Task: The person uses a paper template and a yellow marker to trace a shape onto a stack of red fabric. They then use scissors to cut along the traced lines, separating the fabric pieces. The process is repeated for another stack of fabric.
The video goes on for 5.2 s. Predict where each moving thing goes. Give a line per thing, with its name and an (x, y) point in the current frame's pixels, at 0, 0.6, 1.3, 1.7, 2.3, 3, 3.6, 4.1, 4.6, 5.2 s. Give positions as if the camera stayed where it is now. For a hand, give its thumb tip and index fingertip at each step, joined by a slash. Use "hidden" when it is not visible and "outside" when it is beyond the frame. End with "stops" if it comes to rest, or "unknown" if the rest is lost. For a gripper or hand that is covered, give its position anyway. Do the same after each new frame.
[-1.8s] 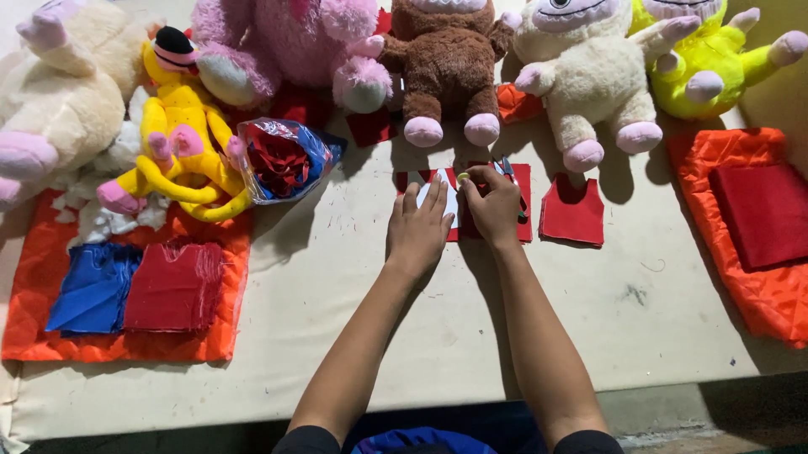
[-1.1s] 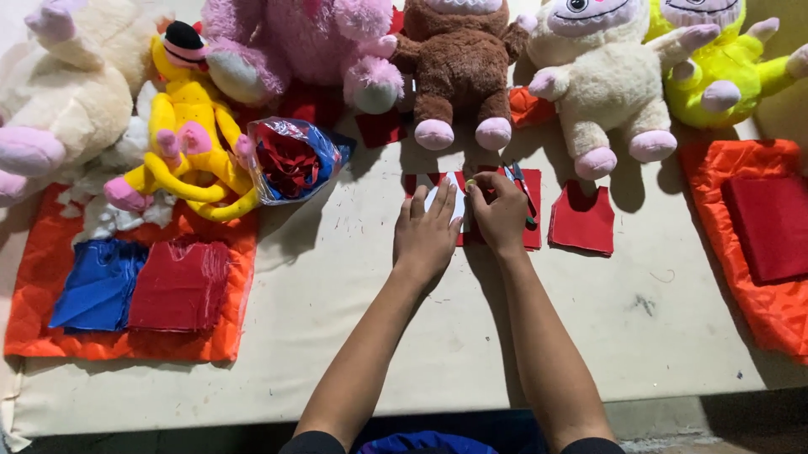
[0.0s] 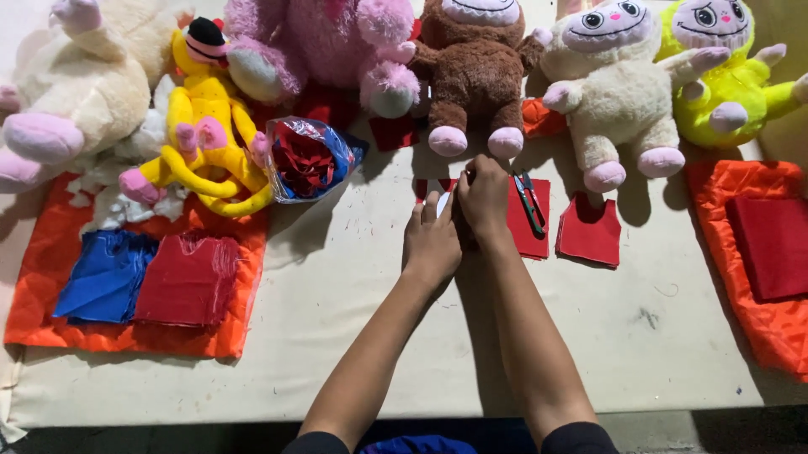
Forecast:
left hand: (448, 235)/(450, 221) (470, 225)/(463, 198) (470, 225)/(466, 199) (456, 233)/(458, 228) (456, 239)/(453, 241) stops
right hand: (464, 175)/(468, 170) (482, 196)/(480, 189) (490, 188)/(488, 181) (475, 173)/(470, 170) (467, 176)/(460, 180) (459, 176)/(455, 173) (470, 172)/(461, 173) (469, 174)/(465, 178) (464, 174)/(466, 181) (469, 178)/(463, 177)

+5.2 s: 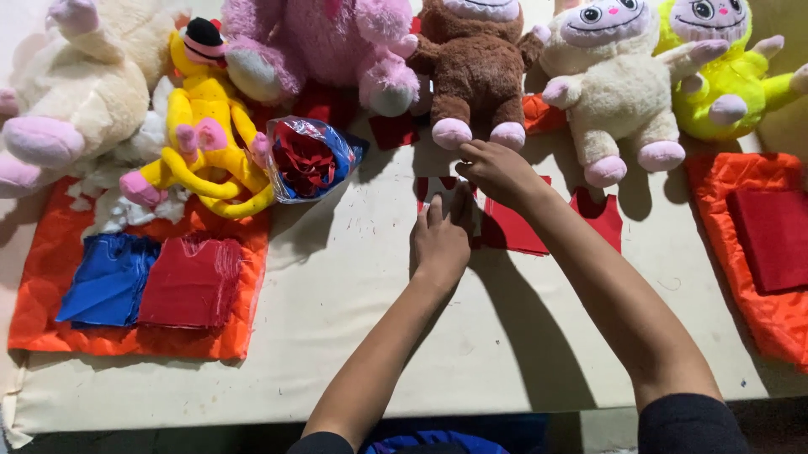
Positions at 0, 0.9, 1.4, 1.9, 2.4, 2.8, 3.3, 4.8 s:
yellow marking chalk: hidden hidden hidden hidden hidden (500, 193) (493, 229) hidden
left hand: (461, 239)/(456, 242) (456, 247)/(449, 255) (453, 246)/(445, 238) (448, 252)/(437, 211) (446, 252)/(442, 216) (472, 223)/(473, 197) (457, 225)/(467, 204) (482, 201)/(468, 203)
right hand: (472, 176)/(466, 175) (460, 186)/(462, 191) (454, 180)/(449, 179) (451, 176)/(452, 184) (450, 170)/(445, 168) (511, 197)/(506, 183) (506, 228)/(497, 221) (484, 239)/(478, 233)

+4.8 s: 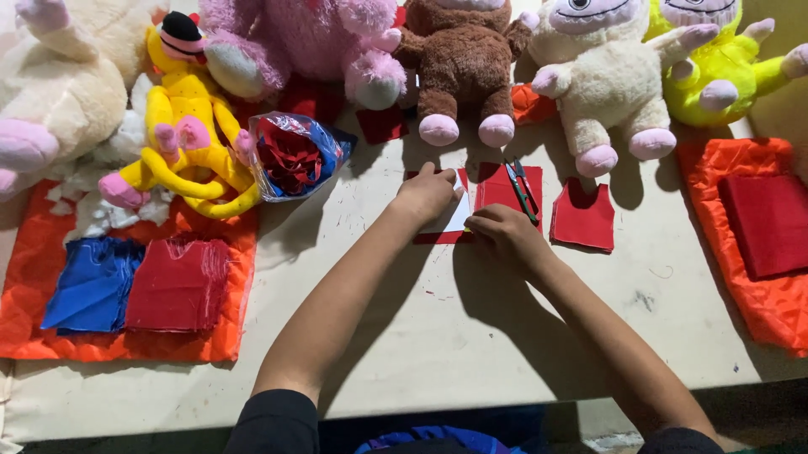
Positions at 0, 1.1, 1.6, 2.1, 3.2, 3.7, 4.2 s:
left hand: (469, 194)/(456, 196) (418, 214)/(449, 199) (412, 224)/(448, 202) (425, 219)/(448, 203) (455, 240)/(457, 219) (468, 234)/(463, 237) (464, 236)/(461, 242)
right hand: (473, 232)/(466, 226) (420, 239)/(417, 241) (475, 225)/(465, 223) (483, 233)/(475, 227) (455, 162)/(451, 162) (415, 231)/(413, 232) (413, 232)/(413, 237)

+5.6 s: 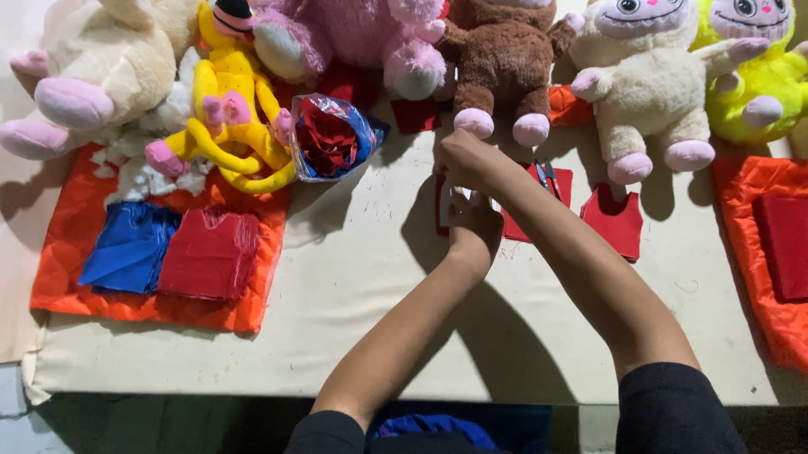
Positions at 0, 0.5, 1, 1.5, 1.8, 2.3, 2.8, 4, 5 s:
yellow marking chalk: hidden hidden (507, 154) (464, 185) (429, 186) (369, 187) stops
white paper template: (466, 198) (466, 198) (450, 198) (419, 197) (419, 197) (395, 201) stops
red fabric piece with chalk outline: (466, 202) (466, 202) (466, 202) (466, 202) (466, 202) (466, 202) (478, 203) (439, 178) (450, 183)
black thread snips: (549, 184) (549, 184) (549, 184) (549, 184) (556, 183) (549, 185) (517, 173) (482, 189) (475, 193)
left hand: (478, 241)/(477, 222) (475, 240)/(480, 225) (465, 220)/(462, 217) (463, 188)/(465, 176) (409, 193)/(409, 174) (425, 212)/(425, 186) (467, 197)/(460, 183) (440, 182)/(450, 159) (455, 181)/(450, 161)
right hand: (448, 172)/(451, 177) (452, 156)/(462, 157) (516, 162)/(514, 152) (473, 185)/(475, 176) (541, 174)/(548, 167) (547, 186)/(549, 177) (531, 174)/(526, 168) (492, 176)/(459, 183) (479, 181)/(470, 206)

